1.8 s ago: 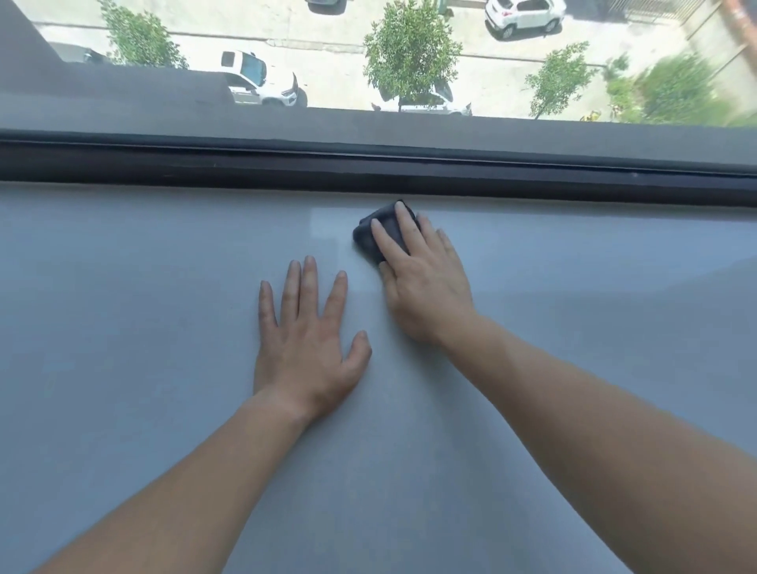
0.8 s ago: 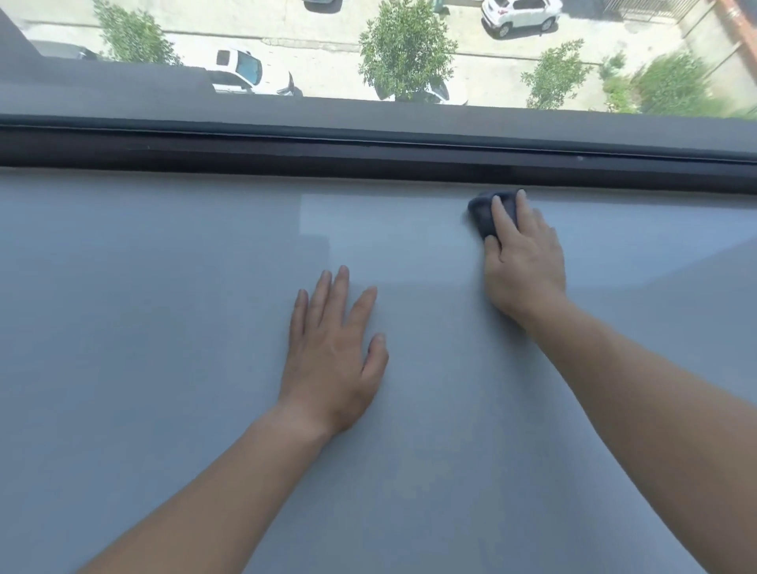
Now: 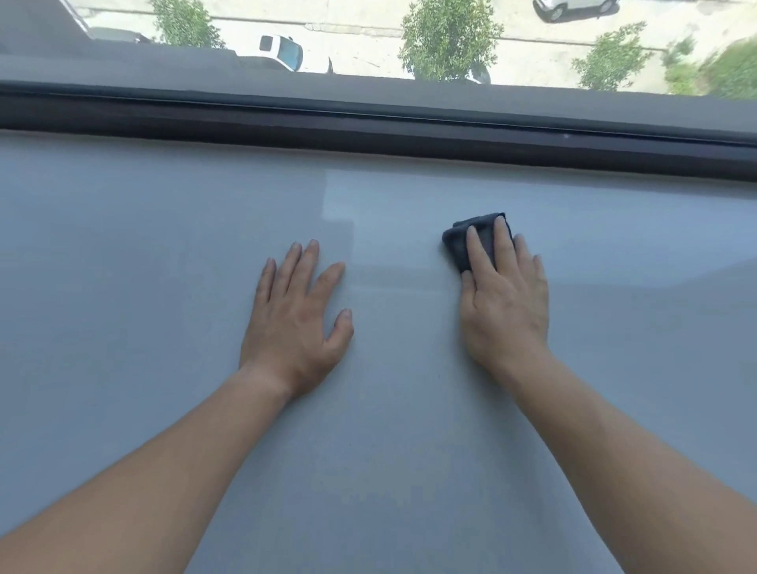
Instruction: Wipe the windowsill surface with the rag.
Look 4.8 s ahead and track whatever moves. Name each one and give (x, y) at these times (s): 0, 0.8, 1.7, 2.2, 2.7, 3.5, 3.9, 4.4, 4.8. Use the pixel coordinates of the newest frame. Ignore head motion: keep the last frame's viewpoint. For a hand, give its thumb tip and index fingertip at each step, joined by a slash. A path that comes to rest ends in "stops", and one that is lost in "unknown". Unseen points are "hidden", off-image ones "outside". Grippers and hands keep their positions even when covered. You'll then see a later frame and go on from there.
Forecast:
dark gray folded rag: (475, 241) (465, 347) (431, 479) outside (470, 542) (461, 375) (458, 323) (511, 221) (514, 182)
left hand: (343, 310)/(334, 262) (310, 395)/(312, 329) (306, 469)/(311, 396) (306, 469)/(310, 395) (374, 438)/(372, 366) (390, 383)/(380, 322) (394, 322)/(387, 281) (404, 313)/(387, 262) (400, 313)/(385, 264)
right hand: (472, 275)/(475, 233) (463, 388)/(463, 336) (426, 537)/(429, 469) outside outside/(471, 533) (480, 417)/(462, 367) (477, 362)/(458, 314) (514, 255)/(511, 212) (510, 212)/(514, 173)

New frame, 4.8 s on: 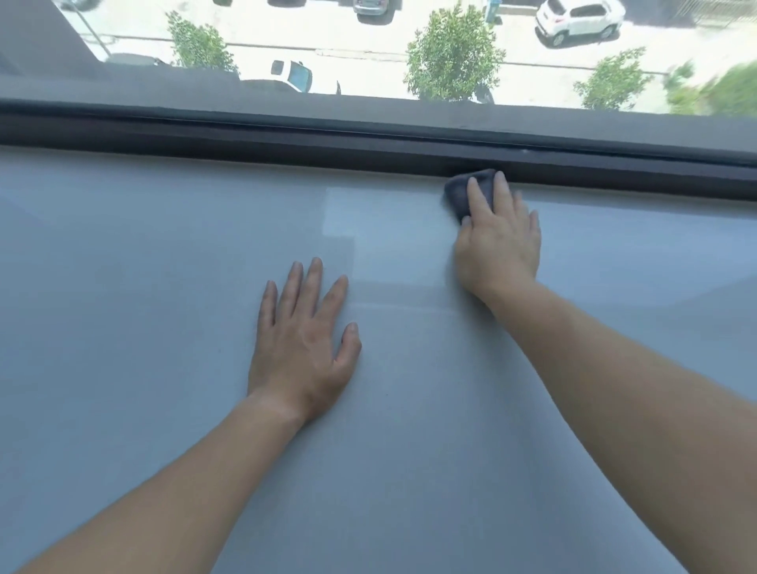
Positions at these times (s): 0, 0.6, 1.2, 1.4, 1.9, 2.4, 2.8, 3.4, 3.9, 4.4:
dark gray folded rag: (474, 194) (473, 203) (548, 220) (489, 273) (568, 281) (552, 356) (574, 389) (531, 547) outside outside
left hand: (348, 324)/(339, 274) (393, 327)/(391, 284) (410, 329)/(402, 280) (411, 330)/(402, 282) (435, 382)/(416, 338) (451, 420)/(427, 356) (453, 425)/(428, 356) (473, 515)/(447, 427) (468, 523)/(446, 434) (468, 521)/(446, 435)
right hand: (470, 224)/(475, 185) (468, 234)/(473, 190) (537, 248)/(547, 209) (498, 308)/(488, 264) (564, 317)/(567, 270) (553, 409)/(549, 347) (569, 439)/(571, 378) outside/(533, 542) outside outside

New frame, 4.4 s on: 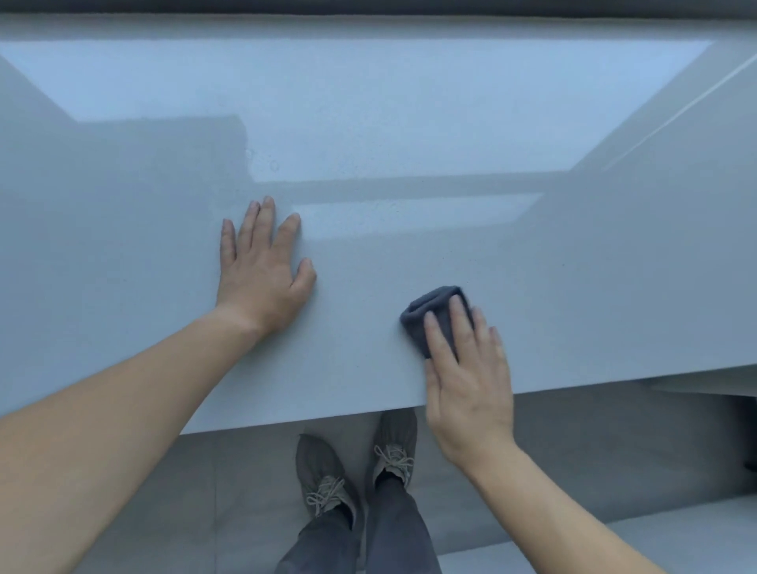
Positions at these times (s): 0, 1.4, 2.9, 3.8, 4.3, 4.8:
dark gray folded rag: (435, 320) (464, 131) (371, 38) (479, 42) (474, 95) (505, 107)
left hand: (303, 259)/(289, 214) (359, 207)/(341, 169) (351, 110)/(330, 78) (353, 109)/(344, 90) (436, 180)/(416, 154) (438, 184)/(415, 152)
right hand: (437, 360)/(438, 312) (466, 163)/(462, 123) (382, 64)/(373, 30) (473, 70)/(476, 36) (482, 125)/(470, 93) (519, 137)/(505, 103)

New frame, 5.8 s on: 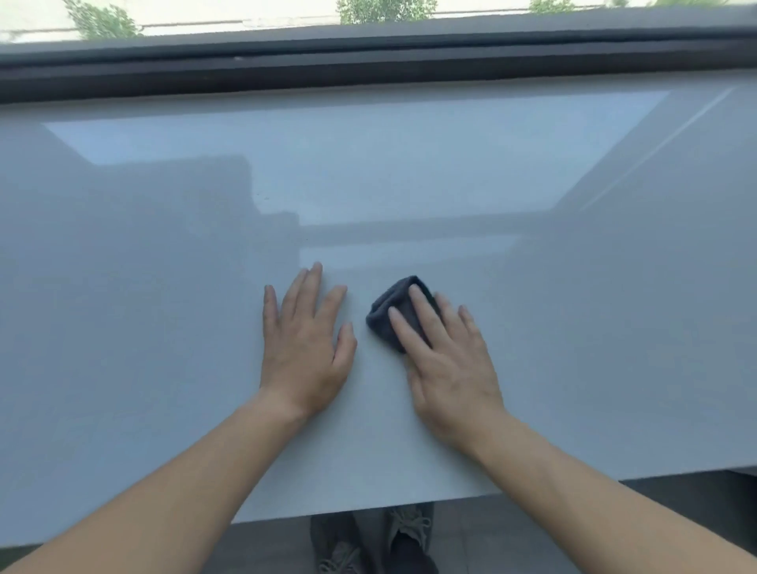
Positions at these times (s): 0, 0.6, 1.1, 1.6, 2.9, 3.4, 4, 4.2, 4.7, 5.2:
dark gray folded rag: (401, 314) (446, 395) (494, 413) (483, 385) (481, 167) (473, 118) (412, 99) (481, 89) (469, 105) (518, 113)
left hand: (346, 325)/(339, 288) (352, 337)/(341, 288) (376, 358)/(370, 305) (384, 285)/(372, 240) (389, 251)/(370, 212) (374, 163)/(358, 131) (374, 164)/(356, 131) (374, 162)/(356, 131) (376, 161)/(357, 133) (454, 227)/(426, 194)
right hand: (417, 359)/(401, 309) (456, 443)/(447, 390) (495, 465)/(494, 406) (499, 437)/(480, 385) (486, 198)/(481, 160) (463, 147)/(469, 111) (424, 124)/(415, 94) (471, 115)/(483, 84) (480, 131)/(473, 102) (523, 140)/(519, 108)

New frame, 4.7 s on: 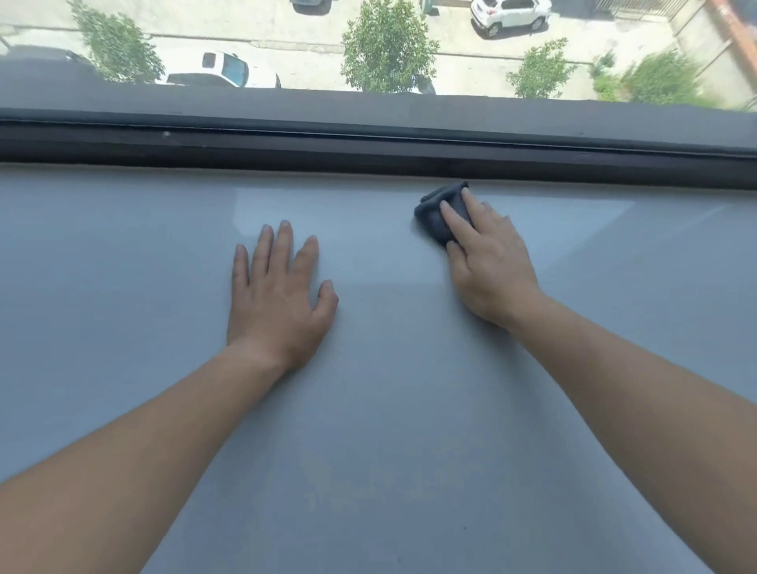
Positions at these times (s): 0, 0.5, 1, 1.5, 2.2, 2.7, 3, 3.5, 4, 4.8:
dark gray folded rag: (444, 212) (500, 228) (477, 309) (483, 384) (484, 488) outside outside outside (648, 544) (618, 376)
left hand: (323, 281)/(306, 236) (412, 379)/(384, 323) (413, 379)/(383, 322) (417, 379)/(386, 321) (431, 498)/(411, 420) (433, 505)/(413, 425) (434, 498)/(414, 425) outside/(437, 496) (471, 545)/(447, 468) (484, 466)/(456, 394)
right hand: (455, 243)/(449, 207) (505, 259)/(501, 220) (492, 360)/(476, 307) (502, 430)/(481, 380) (504, 552)/(485, 486) outside outside outside outside/(655, 534) (624, 424)/(617, 370)

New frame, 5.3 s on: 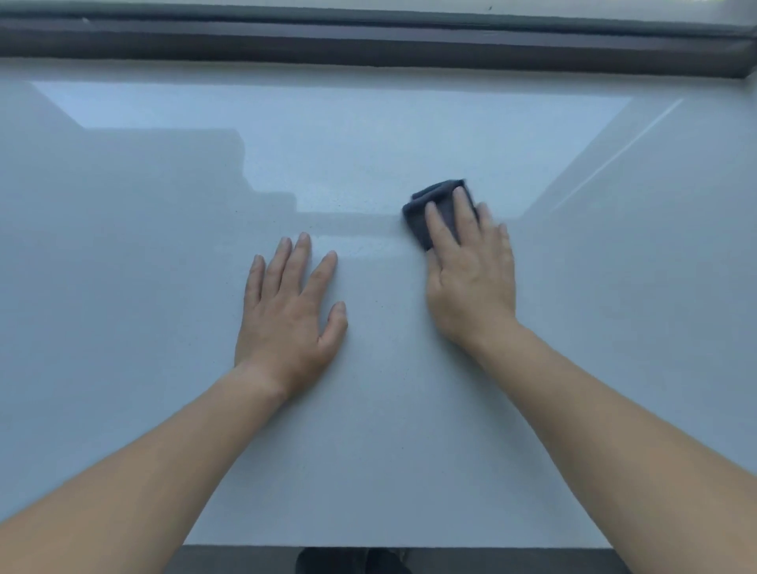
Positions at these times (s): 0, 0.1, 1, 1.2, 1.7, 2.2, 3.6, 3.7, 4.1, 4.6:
dark gray folded rag: (438, 213) (405, 235) (455, 111) (388, 110) (401, 89) (511, 88) (484, 226) (530, 189) (527, 228) (542, 267)
left hand: (336, 304)/(327, 253) (334, 299)/(322, 256) (325, 181)/(315, 140) (324, 180)/(312, 141) (325, 178)/(313, 139) (325, 177)/(313, 141) (417, 235)/(400, 192) (416, 236)/(402, 193) (425, 254)/(409, 211) (435, 303)/(422, 252)
right hand: (436, 255)/(434, 207) (417, 278)/(402, 236) (457, 142)/(462, 104) (392, 145)/(390, 105) (414, 121)/(409, 83) (506, 115)/(520, 81) (510, 259)/(489, 221) (535, 228)/(530, 184) (538, 273)/(528, 227) (548, 313)/(544, 261)

